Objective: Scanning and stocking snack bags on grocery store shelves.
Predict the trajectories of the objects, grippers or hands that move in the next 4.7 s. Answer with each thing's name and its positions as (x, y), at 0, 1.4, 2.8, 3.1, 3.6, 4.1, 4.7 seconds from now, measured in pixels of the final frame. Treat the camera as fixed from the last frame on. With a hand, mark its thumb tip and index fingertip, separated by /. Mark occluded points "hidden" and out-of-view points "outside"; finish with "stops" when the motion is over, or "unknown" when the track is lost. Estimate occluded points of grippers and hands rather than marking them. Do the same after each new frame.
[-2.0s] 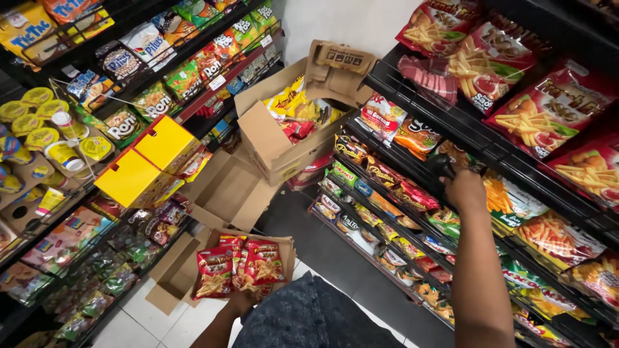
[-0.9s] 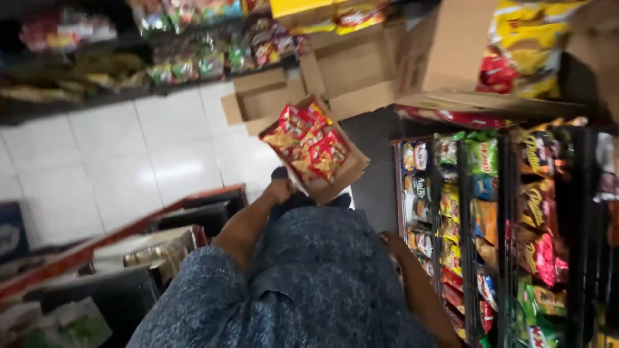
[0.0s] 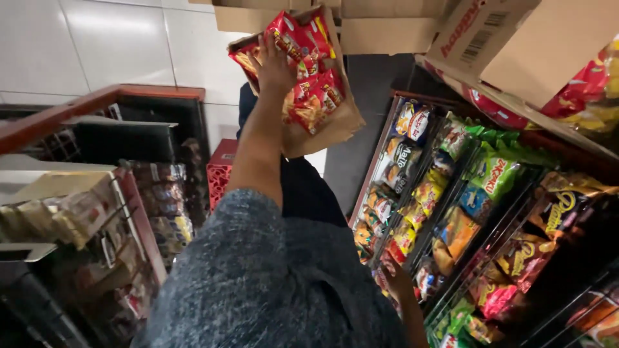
maroon checked cloth: outside outside outside outside outside outside (547, 292)
red French Fries snack bag with yellow top strip: (302, 43) (328, 92) (427, 223) (460, 233) (484, 236) (471, 213) (443, 216)
left hand: (294, 66)/(281, 48) (320, 92)/(312, 89) (434, 216)/(434, 206) (470, 216)/(469, 212) (481, 241)/(483, 222) (467, 220)/(466, 197) (436, 220)/(439, 199)
right hand: (382, 266)/(383, 258) (361, 282)/(360, 280) (424, 232)/(432, 223) (465, 244)/(464, 230) (536, 282)/(542, 264) outside outside

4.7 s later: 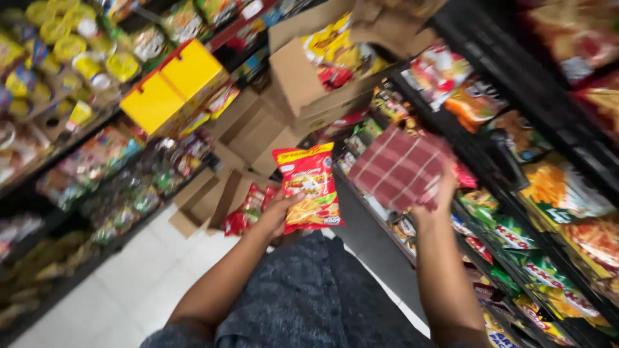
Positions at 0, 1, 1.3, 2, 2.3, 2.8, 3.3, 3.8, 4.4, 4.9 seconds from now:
maroon checked cloth: (399, 169) (349, 216) (379, 197) (388, 204) (366, 223) (401, 169) (344, 173) (388, 192) (366, 205) (384, 167)
red French Fries snack bag with yellow top strip: (309, 189) (230, 190) (229, 177) (278, 168) (306, 173) (345, 196) (339, 191) (308, 164) (339, 189) (329, 199)
left hand: (301, 194)/(303, 182) (229, 200)/(226, 185) (229, 189)/(225, 174) (275, 175)/(274, 162) (300, 181)/(300, 164) (335, 206)/(326, 174) (313, 161)/(347, 161) (267, 151)/(309, 149) (329, 177)/(336, 173) (315, 172)/(342, 180)
right hand: (448, 156)/(430, 143) (350, 221)/(336, 197) (396, 203)/(400, 193) (397, 201)/(405, 174) (395, 220)/(386, 210) (400, 194)/(417, 174) (342, 204)/(332, 174) (396, 203)/(394, 188) (373, 217)/(378, 202) (383, 186)/(392, 177)

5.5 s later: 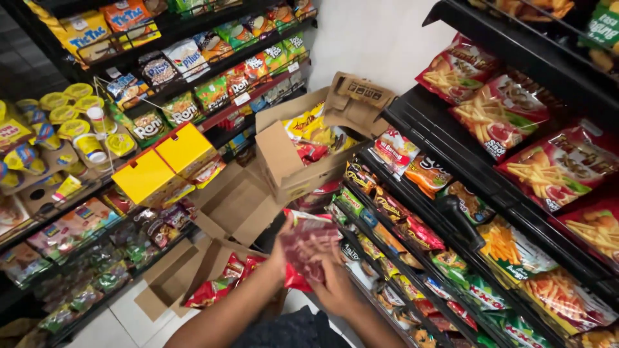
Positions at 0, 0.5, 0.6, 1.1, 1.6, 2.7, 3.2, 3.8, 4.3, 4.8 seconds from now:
black handheld barcode scanner: (458, 217) (458, 217) (458, 217) (458, 217) (458, 217) (451, 214) (347, 284) (305, 247) (330, 232) (336, 250)
maroon checked cloth: (309, 246) (445, 166) (480, 121) (435, 116) stops
red French Fries snack bag with yellow top strip: (308, 249) (292, 235) (291, 233) (296, 238) (333, 250) (285, 226) (229, 236) (252, 233) (270, 221) (259, 197)
left hand: (290, 211)/(327, 223) (260, 203)/(299, 207) (257, 205)/(296, 208) (269, 217)/(299, 217) (320, 227)/(327, 225) (263, 214)/(271, 209) (201, 227)/(208, 223) (225, 228)/(235, 220) (275, 254)/(254, 215) (274, 229)/(237, 199)
right hand: (310, 270)/(314, 259) (449, 174)/(461, 169) (473, 142)/(489, 138) (392, 181)/(398, 170) (349, 270)/(346, 257) (452, 229)/(469, 227) (340, 295)/(343, 296) (290, 256)/(301, 246) (313, 244)/(324, 232) (332, 256)/(333, 255)

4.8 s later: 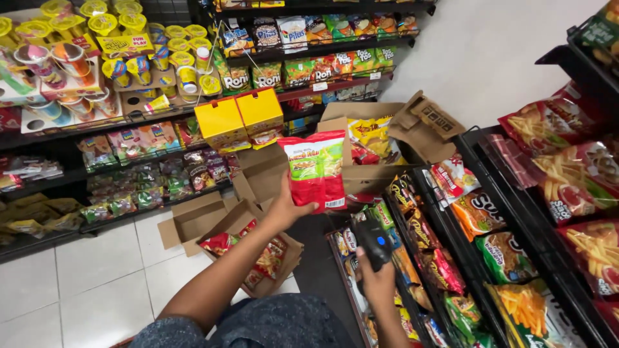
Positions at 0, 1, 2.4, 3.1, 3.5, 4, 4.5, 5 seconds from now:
black handheld barcode scanner: (373, 244) (372, 257) (482, 245) (473, 244) (479, 258) stops
red French Fries snack bag with yellow top strip: (315, 172) (330, 192) (326, 188) (338, 185) (368, 189) (459, 248) outside outside
left hand: (318, 205)/(295, 167) (315, 216)/(312, 169) (325, 217)/(311, 183) (334, 218)/(321, 186) (360, 224)/(347, 188) (410, 250)/(425, 224) (586, 245)/(593, 199) (616, 252)/outside
right hand: (363, 250)/(362, 250) (379, 274)/(383, 250) (480, 250)/(501, 247) (471, 250)/(487, 250) (395, 238)/(417, 225) (431, 263)/(455, 256) outside outside

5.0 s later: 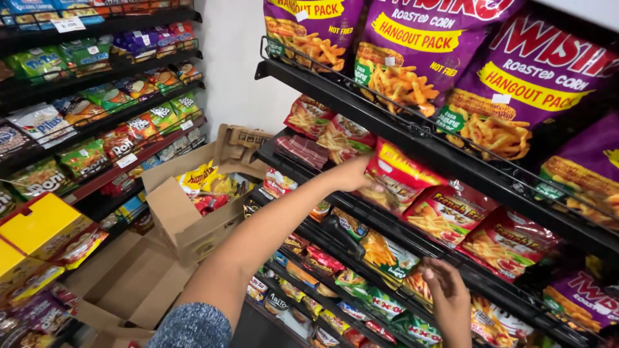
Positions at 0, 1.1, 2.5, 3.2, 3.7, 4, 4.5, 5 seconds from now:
red French Fries snack bag with yellow top strip: (399, 178) (388, 201) stops
red French Fries snack bag: outside outside outside outside outside outside (187, 330) (221, 325)
left hand: (380, 190)/(386, 160) (308, 232)/(307, 219) outside outside outside outside (171, 337)/(158, 318) (212, 318)/(211, 314)
right hand: (428, 273)/(430, 262) (333, 286)/(326, 278) outside outside outside/(236, 347) outside/(205, 315) (208, 330)/(205, 302) (237, 318)/(236, 300)

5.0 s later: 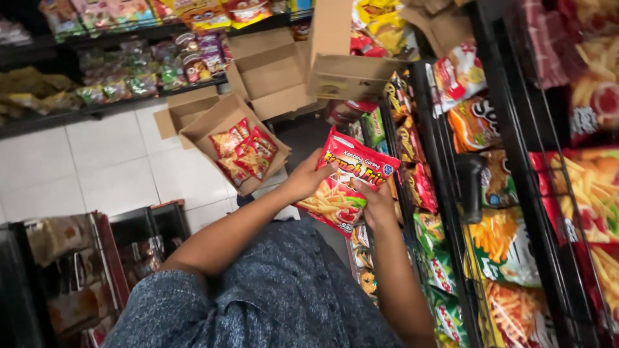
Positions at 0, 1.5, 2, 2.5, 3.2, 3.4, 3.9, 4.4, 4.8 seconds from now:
maroon checked cloth: (542, 43) (395, 137) (336, 129) (293, 146) (343, 161) (343, 174) (359, 150) (331, 164) (477, 141)
red French Fries snack bag: (348, 181) (280, 117) (271, 132) (270, 104) (277, 103) (277, 107) (296, 155) (332, 150) (326, 152)
left hand: (337, 165)/(336, 159) (261, 101)/(284, 108) (278, 126)/(294, 117) (252, 75)/(286, 93) (251, 69)/(280, 87) (285, 116)/(281, 107) (306, 146)/(324, 162) (324, 119)/(349, 135) (317, 111)/(347, 134)
right hand: (355, 182)/(362, 165) (447, 110)/(417, 100) (314, 134)/(327, 123) (257, 158)/(245, 127) (323, 154)/(308, 138) (330, 171)/(336, 151) (326, 154)/(338, 131) (326, 182)/(321, 159) (459, 148)/(477, 137)

